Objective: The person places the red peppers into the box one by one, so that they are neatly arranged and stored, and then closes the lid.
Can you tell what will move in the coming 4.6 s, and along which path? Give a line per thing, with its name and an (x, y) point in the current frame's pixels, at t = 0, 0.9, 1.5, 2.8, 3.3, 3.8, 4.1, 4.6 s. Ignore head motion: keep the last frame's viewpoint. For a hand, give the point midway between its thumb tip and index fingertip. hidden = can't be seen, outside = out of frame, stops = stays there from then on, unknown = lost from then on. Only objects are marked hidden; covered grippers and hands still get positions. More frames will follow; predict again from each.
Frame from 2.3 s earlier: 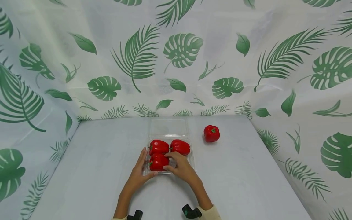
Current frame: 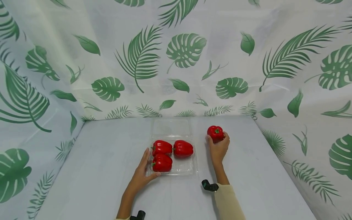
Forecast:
red bell pepper: (216, 134) (215, 135) (212, 135) (199, 146) (192, 152) (187, 159) (186, 162) (186, 162)
right hand: (221, 134) (221, 134) (220, 135) (208, 147) (202, 151) (193, 158) (191, 160) (191, 161)

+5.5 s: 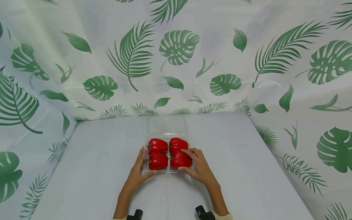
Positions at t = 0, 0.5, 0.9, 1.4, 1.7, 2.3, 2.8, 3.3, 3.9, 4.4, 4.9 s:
right hand: (186, 159) (184, 160) (185, 159) (185, 159) (185, 159) (185, 160) (187, 158) (195, 148) (198, 130) (193, 129) (194, 127)

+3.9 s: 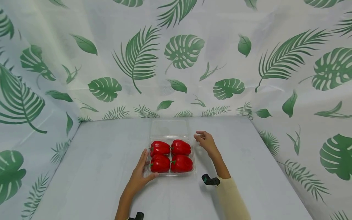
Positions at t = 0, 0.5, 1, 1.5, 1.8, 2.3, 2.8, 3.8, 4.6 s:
clear plastic box with hinged lid: (171, 148) (171, 147) (171, 146) (171, 143) (171, 145) (171, 153) stops
left hand: (160, 161) (160, 161) (159, 161) (159, 161) (159, 161) (156, 160) (157, 162) (157, 161) (153, 162)
right hand: (201, 133) (196, 132) (197, 130) (198, 132) (198, 134) (201, 138) (201, 142) (201, 172) (199, 172)

